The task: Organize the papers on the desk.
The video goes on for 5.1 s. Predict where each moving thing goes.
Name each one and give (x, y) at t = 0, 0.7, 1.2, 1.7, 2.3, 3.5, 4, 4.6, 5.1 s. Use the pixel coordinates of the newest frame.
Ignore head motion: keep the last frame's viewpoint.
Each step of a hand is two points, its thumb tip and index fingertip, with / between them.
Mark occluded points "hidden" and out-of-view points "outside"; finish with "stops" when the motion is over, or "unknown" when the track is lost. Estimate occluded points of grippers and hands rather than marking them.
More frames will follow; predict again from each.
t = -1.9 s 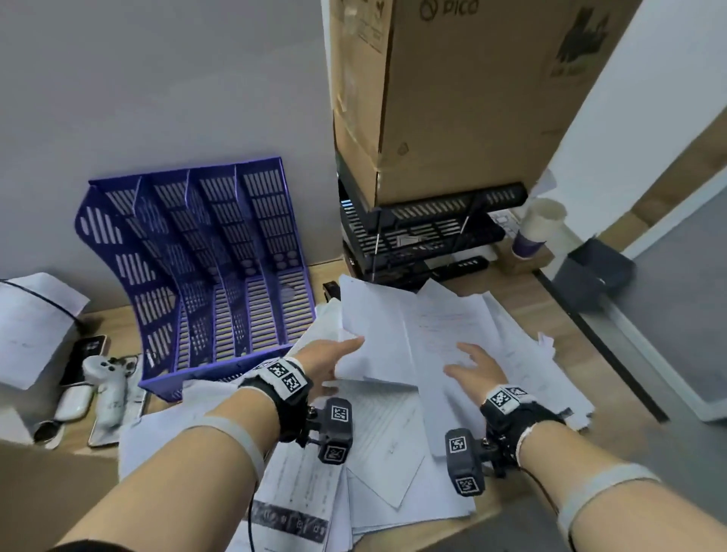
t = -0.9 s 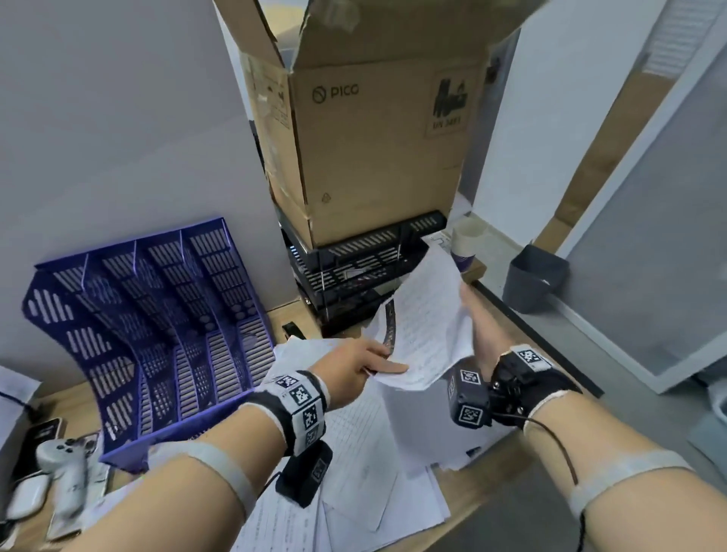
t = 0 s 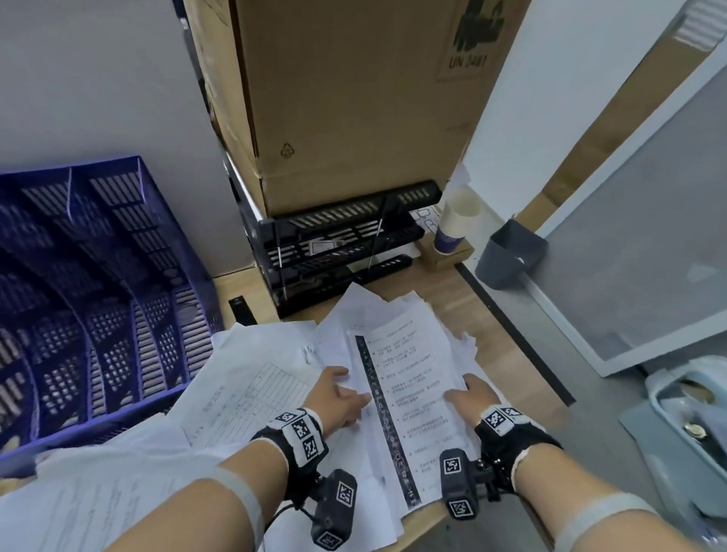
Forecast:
stack of papers with black stripe: (409, 393) (468, 378) (471, 401) (443, 398) (436, 391) (406, 351) (358, 372) (354, 349) (208, 537)
left hand: (370, 397)/(351, 376) (387, 380)/(372, 362) (426, 389)/(421, 374) (390, 387)/(375, 386) (378, 372)/(362, 373) (366, 330)/(354, 312) (327, 360)/(331, 357) (230, 422)/(259, 424) (197, 492)/(195, 500)
right hand: (448, 397)/(455, 396) (480, 337)/(474, 335) (478, 360)/(477, 347) (435, 337)/(428, 331) (439, 359)/(433, 332) (439, 343)/(438, 331) (413, 340)/(411, 340) (403, 321)/(407, 315) (282, 432)/(284, 427)

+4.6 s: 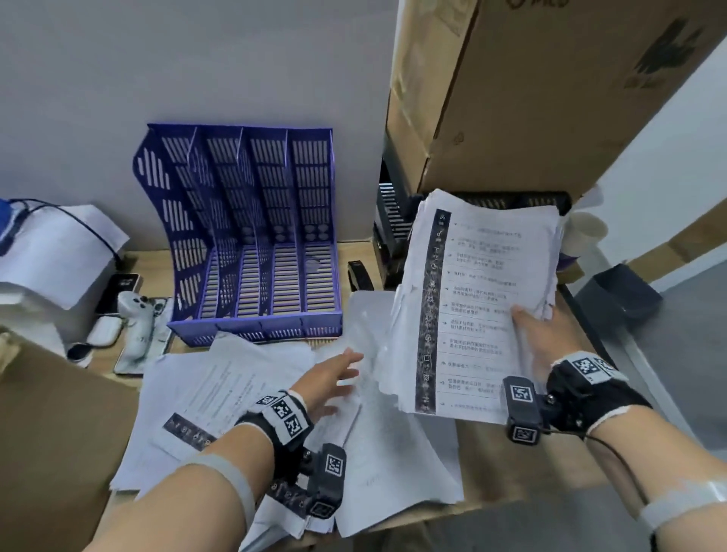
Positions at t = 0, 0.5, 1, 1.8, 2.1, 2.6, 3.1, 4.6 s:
stack of papers with black stripe: (477, 310) (352, 407) (263, 442) (274, 431) (286, 425) (340, 308) (354, 327) (264, 444)
printed sheets with black stripe: (227, 398) (227, 398) (182, 431) hidden hidden hidden hidden hidden
loose blank white sheets: (157, 421) (157, 421) (157, 421) (157, 421) (157, 421) (157, 421) (157, 421) (220, 485)
left hand: (351, 346)/(367, 359) (319, 390)/(314, 396) (217, 446)/(195, 481) (222, 420)/(209, 431) (232, 425)/(223, 419) (286, 312)/(293, 303) (314, 334)/(322, 326) (207, 475)/(209, 486)
right hand: (517, 304)/(518, 303) (388, 369)/(387, 368) (290, 384)/(290, 382) (296, 382)/(291, 373) (315, 378)/(301, 357) (383, 310)/(382, 293) (392, 329)/(396, 319) (275, 374)/(282, 370)

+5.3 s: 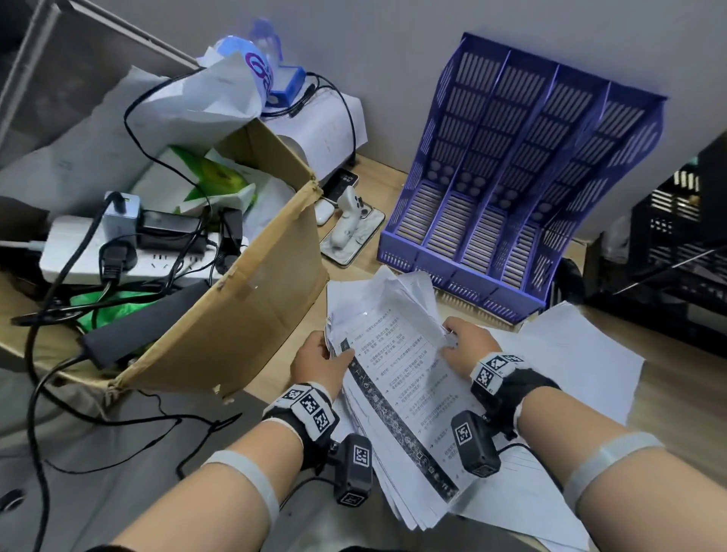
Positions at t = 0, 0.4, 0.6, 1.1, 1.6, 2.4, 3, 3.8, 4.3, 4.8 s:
stack of papers with black stripe: (407, 393) (400, 380) (392, 380) (416, 334) (466, 287) (533, 342) (528, 457) (636, 487) (630, 462) (715, 512)
plain text document: (557, 421) (557, 421) (557, 421) (557, 421) (557, 421) (557, 421) (557, 421) (597, 402) (664, 379) outside
left hand: (351, 352)/(341, 346) (354, 348)/(330, 336) (364, 348)/(337, 345) (382, 314)/(375, 298) (417, 289)/(414, 255) (514, 296)/(484, 292) (504, 401)/(494, 387) (539, 386)/(514, 359) (546, 316)/(555, 304) (664, 409)/(682, 391)
right hand: (448, 347)/(443, 339) (455, 354)/(460, 346) (427, 356)/(446, 343) (444, 318)/(450, 302) (501, 316)/(500, 277) (586, 321)/(585, 314) (572, 439)/(581, 436) (710, 495)/(715, 481) (693, 473)/outside (668, 363)/(651, 355)

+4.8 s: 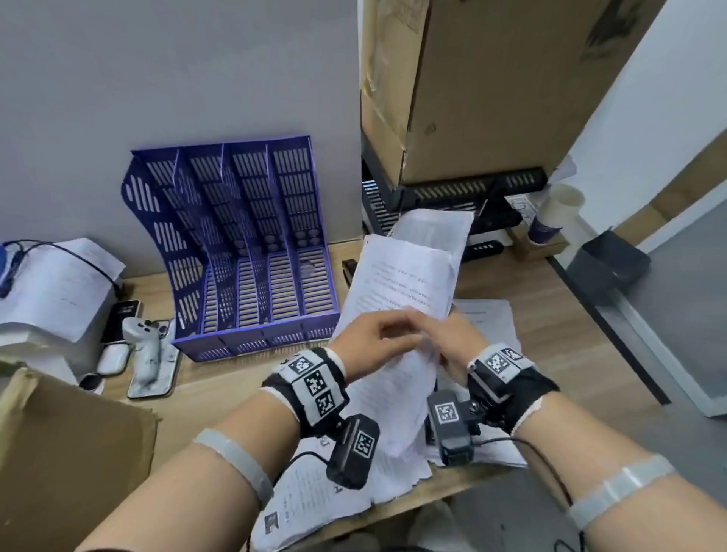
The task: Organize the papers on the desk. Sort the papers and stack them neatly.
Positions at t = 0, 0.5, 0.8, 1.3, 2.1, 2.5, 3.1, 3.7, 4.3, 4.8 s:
stack of papers with black stripe: (486, 353) (486, 353) (486, 353) (486, 353) (486, 353) (486, 353) (486, 353) (463, 376) (448, 375) (445, 301)
worksheet with small pictures: (324, 489) (324, 489) (324, 489) (324, 489) (356, 447) (332, 454) (348, 363) (460, 367) (452, 369) (448, 308)
plain text document: (398, 313) (454, 305) (471, 358) (476, 309) (456, 376) (336, 401) stops
sheet with four dense text blocks: (437, 231) (482, 217) (483, 225) (484, 236) hidden hidden hidden hidden hidden hidden
left hand: (415, 344)/(422, 321) (422, 312)/(406, 287) (431, 339)/(434, 335) (443, 301)/(441, 297) (357, 383)/(345, 362) (298, 426)/(294, 411) (329, 305)/(326, 280) (415, 369)/(403, 358) (424, 364)/(418, 349) (421, 326)/(410, 304)
right hand: (403, 310)/(401, 307) (498, 298)/(497, 296) (500, 360)/(496, 359) (523, 334)/(518, 330) (515, 378)/(526, 362) (429, 383)/(424, 375) (405, 331)/(392, 341) (512, 389)/(516, 374) (467, 367)/(480, 361) (463, 334)/(467, 329)

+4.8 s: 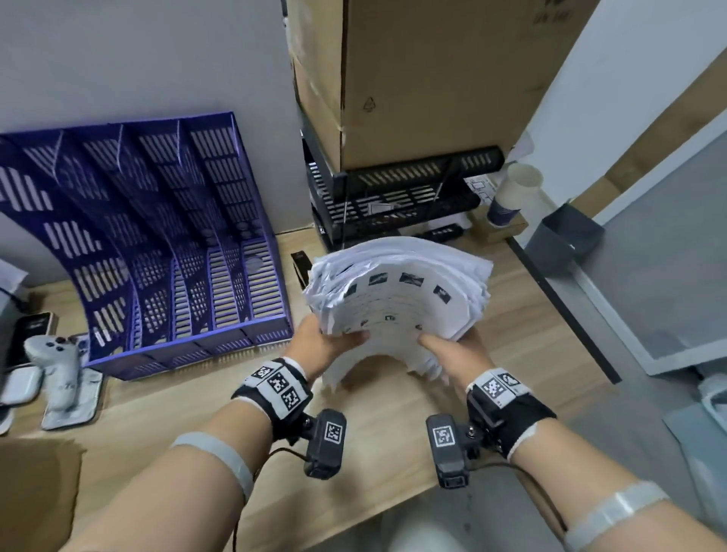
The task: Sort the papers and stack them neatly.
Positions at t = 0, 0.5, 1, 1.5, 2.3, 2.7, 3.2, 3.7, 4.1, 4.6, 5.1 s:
stack of papers with black stripe: (398, 302) (343, 417) (307, 438) (320, 437) (292, 413) (292, 413) (292, 413) (314, 432) (270, 426) stops
worksheet with small pictures: (395, 316) (343, 418) (302, 441) (321, 436) (399, 385) (473, 346) (520, 336) (530, 333) stops
plain text document: (292, 406) (292, 406) (292, 406) (292, 406) (292, 406) (292, 406) (292, 406) (320, 427) (285, 444) (365, 402) (412, 370)
left hand: (372, 331)/(361, 305) (317, 406)/(308, 408) (241, 436)/(237, 428) (262, 414)/(268, 409) (346, 396)/(339, 384) (449, 373)/(443, 351) (462, 359)/(460, 343) (264, 391)/(258, 376) (218, 440)/(221, 423) (316, 397)/(299, 386) (364, 363)/(361, 354)
right hand: (418, 334)/(423, 328) (374, 403)/(377, 384) (357, 402)/(367, 390) (376, 403)/(380, 399) (446, 362)/(440, 348) (503, 351)/(501, 330) (526, 356)/(528, 339) (358, 410)/(359, 403) (334, 416)/(327, 404) (417, 370)/(411, 360) (467, 347)/(468, 331)

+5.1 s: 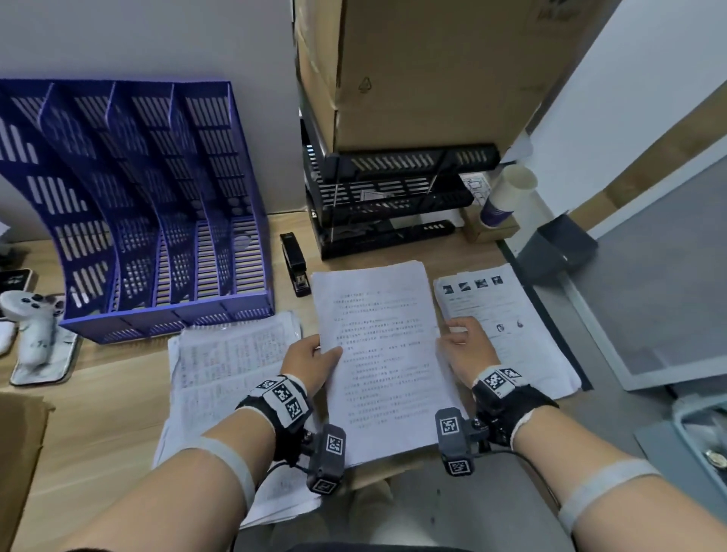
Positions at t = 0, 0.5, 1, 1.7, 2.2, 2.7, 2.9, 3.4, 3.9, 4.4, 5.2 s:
stack of papers with black stripe: (227, 398) (227, 398) (227, 398) (227, 398) (227, 398) (227, 398) (227, 398) (227, 398) (248, 424) (245, 426) (217, 429)
plain text document: (384, 359) (419, 356) (424, 322) stops
sheet with four dense text blocks: (229, 393) (229, 393) (251, 410) (257, 414) (363, 370) (470, 339) (511, 329) stops
handout with black stripe: hidden hidden hidden hidden (241, 389) (241, 389) (241, 389) (241, 389) (254, 421) (273, 421) (346, 392)
left hand: (339, 348)/(337, 340) (378, 364)/(378, 354) (229, 388)/(213, 368) (191, 411)/(184, 392) (318, 360)/(305, 359) (433, 331)/(429, 327) (472, 330)/(474, 325) (376, 338)/(386, 329) (180, 417)/(176, 406) (190, 426)/(194, 395) (158, 434)/(154, 425)
right hand: (441, 342)/(446, 326) (466, 386)/(463, 367) (334, 405)/(327, 398) (308, 405)/(309, 404) (415, 358)/(407, 350) (552, 348)/(542, 337) (590, 336)/(578, 326) (473, 340)/(462, 329) (299, 409)/(302, 402) (320, 396)/(325, 394) (391, 365)/(385, 352)

